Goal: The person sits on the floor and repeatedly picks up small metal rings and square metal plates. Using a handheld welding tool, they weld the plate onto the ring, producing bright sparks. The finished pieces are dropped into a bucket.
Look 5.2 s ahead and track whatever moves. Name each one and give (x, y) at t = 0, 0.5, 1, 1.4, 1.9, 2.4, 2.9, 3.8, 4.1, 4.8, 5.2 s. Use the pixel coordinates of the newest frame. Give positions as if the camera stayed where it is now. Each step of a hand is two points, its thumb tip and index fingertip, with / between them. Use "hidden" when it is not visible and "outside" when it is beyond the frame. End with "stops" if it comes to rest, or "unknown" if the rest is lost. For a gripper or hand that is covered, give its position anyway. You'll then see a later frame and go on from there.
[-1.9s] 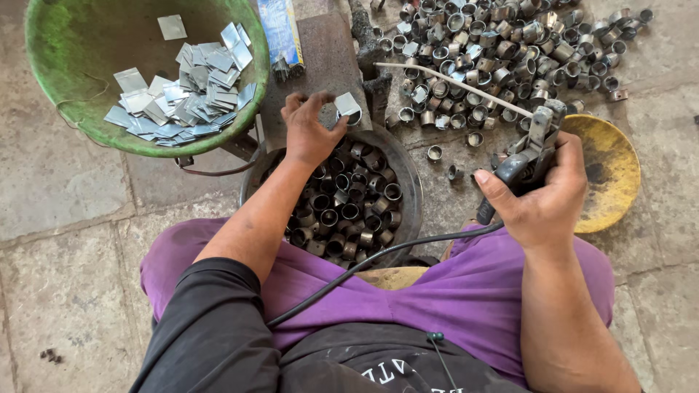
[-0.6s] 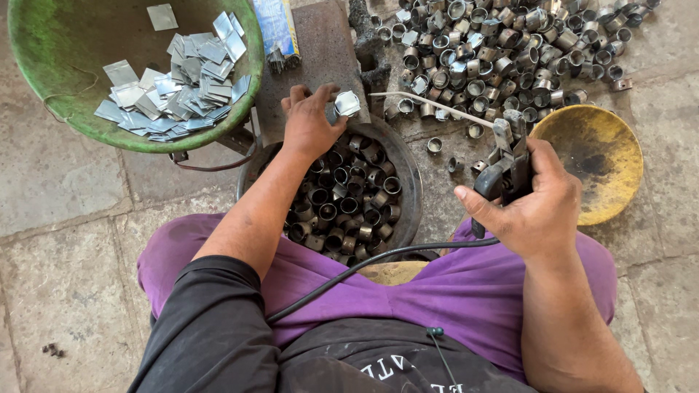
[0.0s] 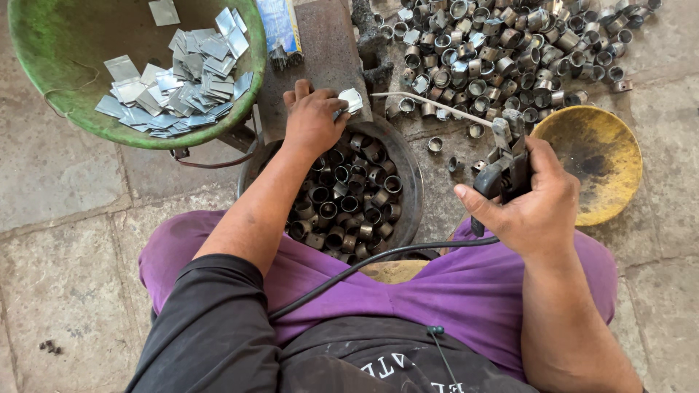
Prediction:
welding electrode holder with rod: (507, 166) (504, 165) (512, 162) (520, 160) (518, 161) (514, 161) (488, 172) (474, 172) (475, 169) (488, 167) (473, 168)
small metal ring: (351, 105) (351, 105) (351, 105) (346, 101) (340, 98) stops
square metal plate: (351, 100) (351, 99) (348, 83) (347, 100) (341, 91) stops
left hand: (345, 116)/(344, 109) (342, 114)/(344, 106) (345, 100)/(338, 75) (339, 116)/(338, 86) (341, 108)/(330, 78) (341, 109)/(334, 86) (341, 107)/(336, 99) (339, 110)/(334, 100) (341, 115)/(327, 82) (339, 107)/(333, 89) (337, 114)/(336, 98)
right hand: (460, 185)/(507, 143) (457, 186)/(502, 142) (464, 181)/(510, 147) (473, 181)/(515, 151) (470, 181)/(514, 150) (468, 181)/(511, 151) (443, 192)/(488, 148) (432, 196)/(476, 148) (432, 195)/(472, 150) (440, 187)/(484, 142) (429, 190)/(473, 144)

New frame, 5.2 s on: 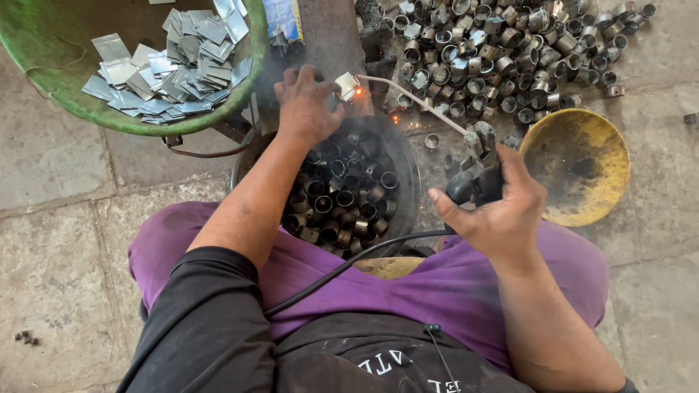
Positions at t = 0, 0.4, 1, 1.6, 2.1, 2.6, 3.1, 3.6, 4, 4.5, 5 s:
welding electrode holder with rod: (479, 169) (456, 174) (452, 171) (453, 176) (471, 172) (480, 162) (478, 160) (478, 162) (570, 160) (555, 160) (550, 153)
small metal ring: (346, 91) (346, 91) (346, 91) (346, 91) (346, 91) (346, 91) (346, 91) (346, 91) (346, 91) (346, 91) (356, 104)
square metal plate: (347, 86) (360, 82) (360, 82) (360, 82) (360, 82) (360, 82) (360, 82) (360, 82) (360, 82) (360, 82) (358, 96)
left hand: (337, 109)/(336, 93) (288, 41)/(284, 19) (283, 31)/(273, 4) (275, 29)/(267, 6) (277, 28)/(268, 8) (281, 30)/(274, 11) (283, 29)/(278, 10) (283, 28)/(272, 5) (346, 237)/(343, 230) (387, 321)/(419, 298) (355, 120)/(358, 75)
right hand: (435, 190)/(479, 145) (416, 195)/(459, 146) (414, 192)/(447, 146) (414, 192)/(452, 147) (428, 188)/(469, 148) (435, 185)/(479, 134) (434, 182)/(476, 137) (436, 181)/(472, 148) (508, 169)/(559, 142) (506, 170)/(546, 145) (512, 155)/(542, 139)

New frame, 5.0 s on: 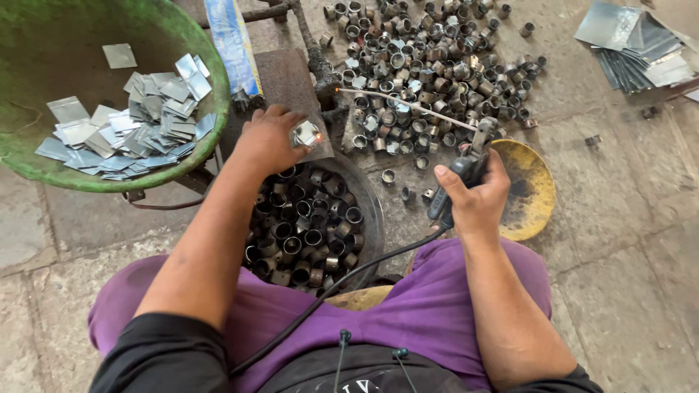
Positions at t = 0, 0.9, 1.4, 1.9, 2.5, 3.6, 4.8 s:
welding electrode holder with rod: (470, 164) (504, 173) (529, 172) (494, 164) (484, 164) (456, 171) (455, 164)
small metal ring: hidden hidden hidden hidden (318, 180) (294, 141) (294, 141)
left hand: (306, 152)/(305, 113) (311, 168)/(313, 126) (316, 209)/(311, 194) (276, 232)/(274, 229) (321, 203)/(314, 179) (292, 142)/(281, 107) (234, 121)/(223, 102)
right hand: (440, 168)/(462, 154) (494, 161)/(505, 150) (567, 160)/(538, 151) (515, 142)/(497, 145) (501, 140)/(489, 143) (452, 154)/(458, 149) (425, 175)/(446, 158)

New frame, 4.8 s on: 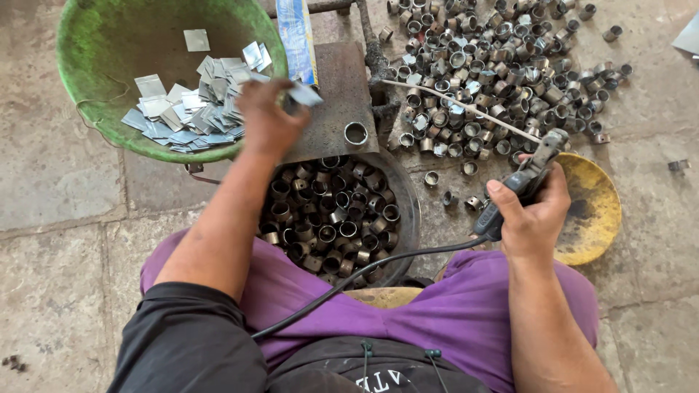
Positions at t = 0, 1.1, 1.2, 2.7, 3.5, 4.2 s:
welding electrode holder with rod: (529, 175) (504, 192) (501, 193) (479, 192) (479, 193) (493, 187)
square metal plate: (305, 95) (353, 129) (353, 128) hidden (354, 127) (352, 125)
left hand: (302, 108)/(294, 89) (349, 144)/(346, 123) (349, 144)/(347, 131) (351, 149)/(345, 125) (351, 146)/(347, 136) (352, 144)/(348, 134)
right hand: (493, 182)/(518, 166) (464, 204)/(502, 167) (462, 205)/(500, 168) (443, 210)/(475, 170) (441, 211)/(477, 171) (453, 201)/(491, 166)

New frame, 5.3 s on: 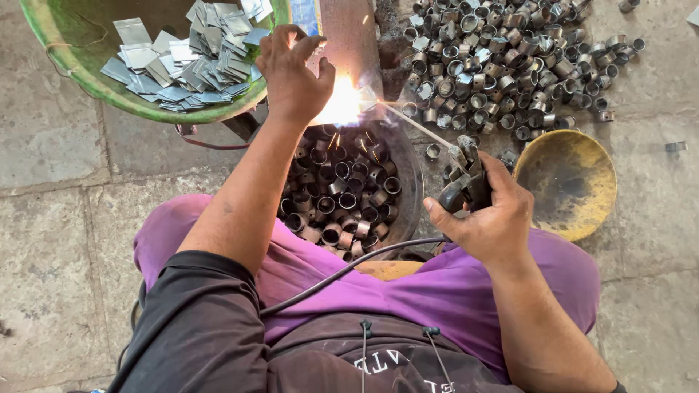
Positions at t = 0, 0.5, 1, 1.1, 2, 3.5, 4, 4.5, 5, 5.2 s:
welding electrode holder with rod: (469, 182) (468, 183) (519, 176) (530, 172) (587, 179) (541, 160) (550, 165) (551, 167) (548, 170) (537, 168)
small metal ring: hidden hidden hidden hidden hidden (375, 155) (377, 110) (362, 104) stops
left hand: (323, 65)/(322, 44) (326, 65)/(324, 44) (337, 81)/(340, 41) (346, 106)/(353, 56) (350, 196)/(370, 171) (360, 168)/(365, 139) (362, 113)/(363, 94) (353, 100)/(351, 85) (256, 57)/(239, 44) (259, 62)/(245, 53)
right hand: (430, 199)/(467, 156) (428, 200)/(464, 157) (473, 185)/(516, 157) (482, 184)/(524, 157) (644, 164)/(598, 155) (578, 137)/(548, 136) (583, 145)/(558, 142) (582, 148)/(556, 141) (577, 151)/(555, 147) (563, 149)/(545, 146)

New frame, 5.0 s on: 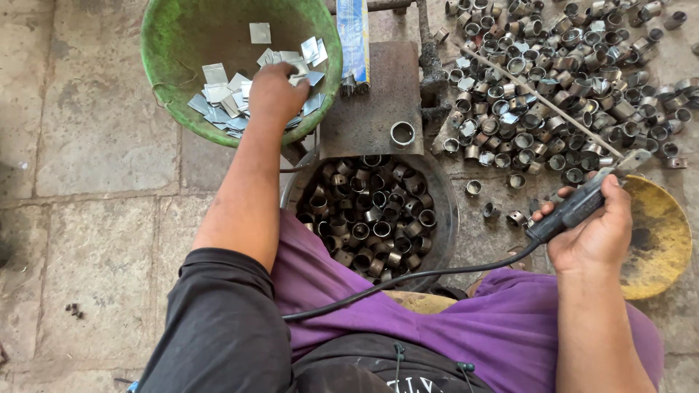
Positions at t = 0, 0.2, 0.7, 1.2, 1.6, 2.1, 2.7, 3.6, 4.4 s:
welding electrode holder with rod: (584, 200) (573, 197) (566, 198) (567, 198) (585, 185) (578, 187) (536, 200) (513, 205) (512, 204)
square metal plate: hidden hidden hidden (323, 57) (401, 129) (398, 126) (395, 125) (396, 123) hidden
left hand: (309, 83)/(296, 72) (312, 87)/(300, 80) (311, 88)/(301, 76) (328, 75)/(323, 62) (398, 143)/(398, 123) (392, 144)/(390, 112) (389, 141)/(387, 110) (389, 140)/(387, 132) (386, 139)/(386, 128)
right hand: (615, 181)/(593, 177) (600, 179)/(582, 176) (589, 180)/(573, 177) (588, 180)/(573, 176) (554, 189)/(588, 174) (541, 194)/(585, 171) (492, 216)/(548, 173) (472, 223)/(526, 179) (471, 221)/(520, 178)

